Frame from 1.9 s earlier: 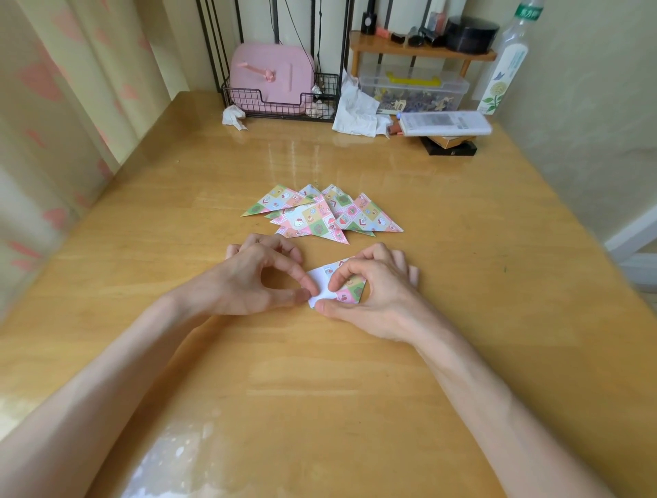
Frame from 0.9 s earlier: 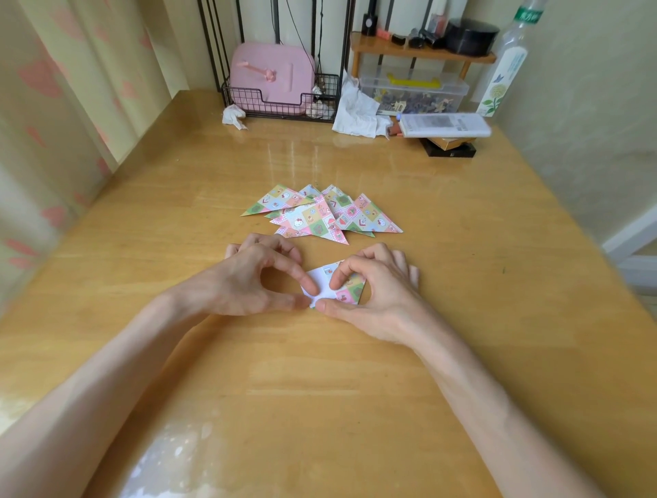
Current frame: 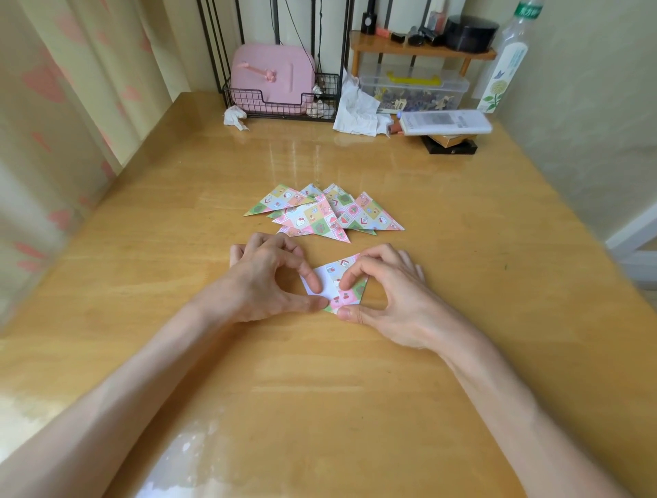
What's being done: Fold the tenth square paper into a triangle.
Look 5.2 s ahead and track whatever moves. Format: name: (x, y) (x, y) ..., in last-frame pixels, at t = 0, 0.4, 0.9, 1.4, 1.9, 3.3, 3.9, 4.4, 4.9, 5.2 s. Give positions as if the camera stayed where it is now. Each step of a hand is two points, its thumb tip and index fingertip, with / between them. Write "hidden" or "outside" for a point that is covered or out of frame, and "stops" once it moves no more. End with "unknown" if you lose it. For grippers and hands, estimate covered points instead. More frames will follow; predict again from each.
patterned origami paper: (335, 283) (338, 282) (350, 271) (351, 271) (346, 265) stops
left hand: (329, 306)/(320, 288) (329, 298)/(319, 294) (317, 305)/(336, 284) (328, 301)/(331, 300) (317, 298)/(326, 292) (329, 277)/(300, 285) (331, 278)/(305, 285) (332, 282)/(308, 286) (332, 284)/(296, 276) (338, 284)/(323, 268)
right hand: (334, 312)/(342, 287) (328, 293)/(346, 254) (373, 269)/(369, 264) (378, 260)/(376, 242) (374, 305)/(364, 288) (365, 287)/(373, 288) (361, 287)/(371, 290) (359, 286)/(371, 288) (362, 288)/(378, 278) (363, 288)/(371, 279)

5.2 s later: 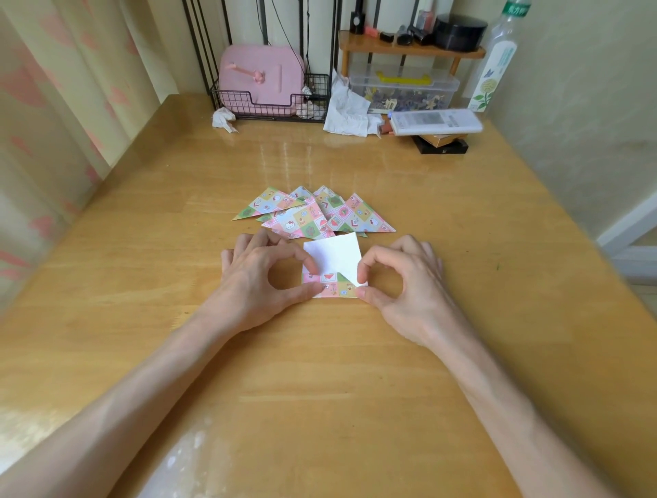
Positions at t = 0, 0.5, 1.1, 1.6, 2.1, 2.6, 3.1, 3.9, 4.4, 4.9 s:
left hand: (328, 288)/(313, 271) (328, 288)/(323, 277) (326, 292)/(326, 271) (317, 292)/(319, 276) (313, 291)/(318, 277) (312, 292)/(317, 275) (310, 294)/(319, 276) (317, 293)/(317, 276) (317, 290)/(316, 274) (327, 291)/(316, 272)
right hand: (354, 292)/(361, 282) (331, 281)/(362, 229) (323, 281)/(358, 225) (319, 282)/(353, 229) (314, 279)/(352, 225) (308, 280)/(361, 217) (306, 286)/(357, 215) (316, 289)/(360, 216) (328, 288)/(366, 220) (342, 290)/(367, 225)

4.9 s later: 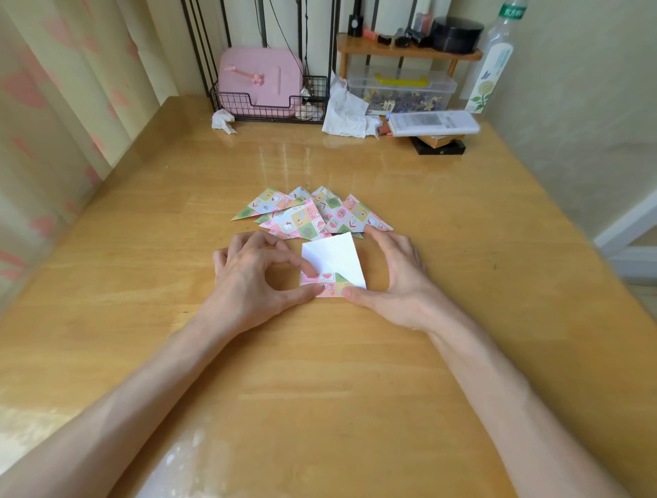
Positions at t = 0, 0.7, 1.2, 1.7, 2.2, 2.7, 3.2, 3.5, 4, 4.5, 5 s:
patterned origami paper: (332, 267) (332, 267) (332, 266) (332, 267) (329, 269) (339, 272) (332, 277) (344, 291) (350, 293) stops
left hand: (326, 291)/(314, 272) (327, 289)/(312, 272) (328, 289)/(315, 276) (315, 288)/(317, 274) (316, 290)/(318, 274) (325, 285)/(327, 282) (327, 305)/(321, 298) (325, 303)/(319, 304) (327, 285)/(307, 294) (329, 288)/(304, 296) (331, 290)/(306, 285)
right hand: (340, 289)/(365, 225) (363, 293)/(368, 229) (341, 286)/(365, 226) (325, 288)/(362, 225) (336, 260)/(345, 249) (358, 265)/(351, 255) (340, 295)/(341, 287) (344, 295)/(355, 305) (353, 291)/(355, 260) (351, 291)/(362, 270) (352, 290)/(342, 274)

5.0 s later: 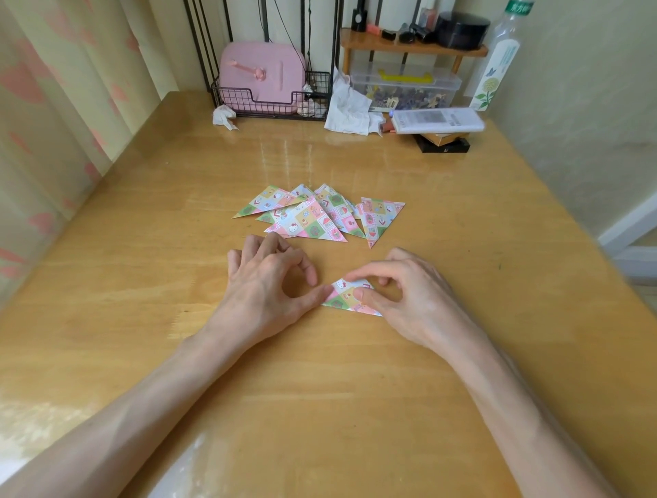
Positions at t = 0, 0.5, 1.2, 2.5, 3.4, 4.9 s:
patterned origami paper: (352, 296) (353, 293) (354, 293) (351, 290) (352, 292) (347, 280)
left hand: (334, 290)/(309, 284) (334, 290)/(310, 285) (337, 290)/(310, 285) (325, 299)/(309, 284) (323, 300)/(309, 286) (327, 281)/(325, 269)
right hand: (355, 290)/(345, 273) (344, 287)/(343, 269) (333, 294)/(337, 285) (328, 300)/(344, 263) (353, 309)/(396, 231) (354, 273)/(356, 252)

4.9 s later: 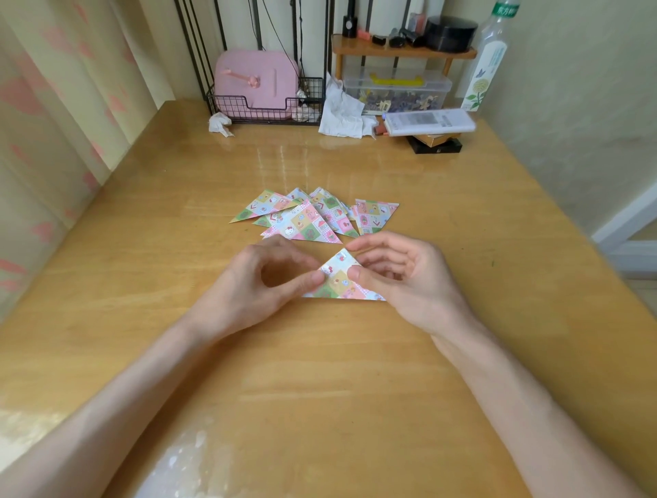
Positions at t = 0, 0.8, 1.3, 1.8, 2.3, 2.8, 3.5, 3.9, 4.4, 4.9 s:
patterned origami paper: (342, 279) (336, 292) (344, 263) (343, 262) (345, 262) (345, 265) (337, 264) (327, 265) (324, 258) (307, 232)
left hand: (322, 281)/(321, 270) (330, 279)/(325, 287) (319, 263)/(322, 271) (324, 274)/(315, 291) (322, 274)/(314, 292) (316, 275)/(307, 294) (317, 285)/(323, 277) (314, 281)/(299, 293) (307, 268)/(301, 287) (286, 236)/(283, 241)
right hand: (349, 273)/(350, 252) (338, 261)/(335, 271) (331, 282)/(336, 284) (331, 279)/(336, 284) (327, 282)/(333, 287) (328, 282)/(337, 288) (338, 276)/(350, 292) (329, 284)/(350, 298) (347, 270)/(350, 286) (347, 246)/(350, 257)

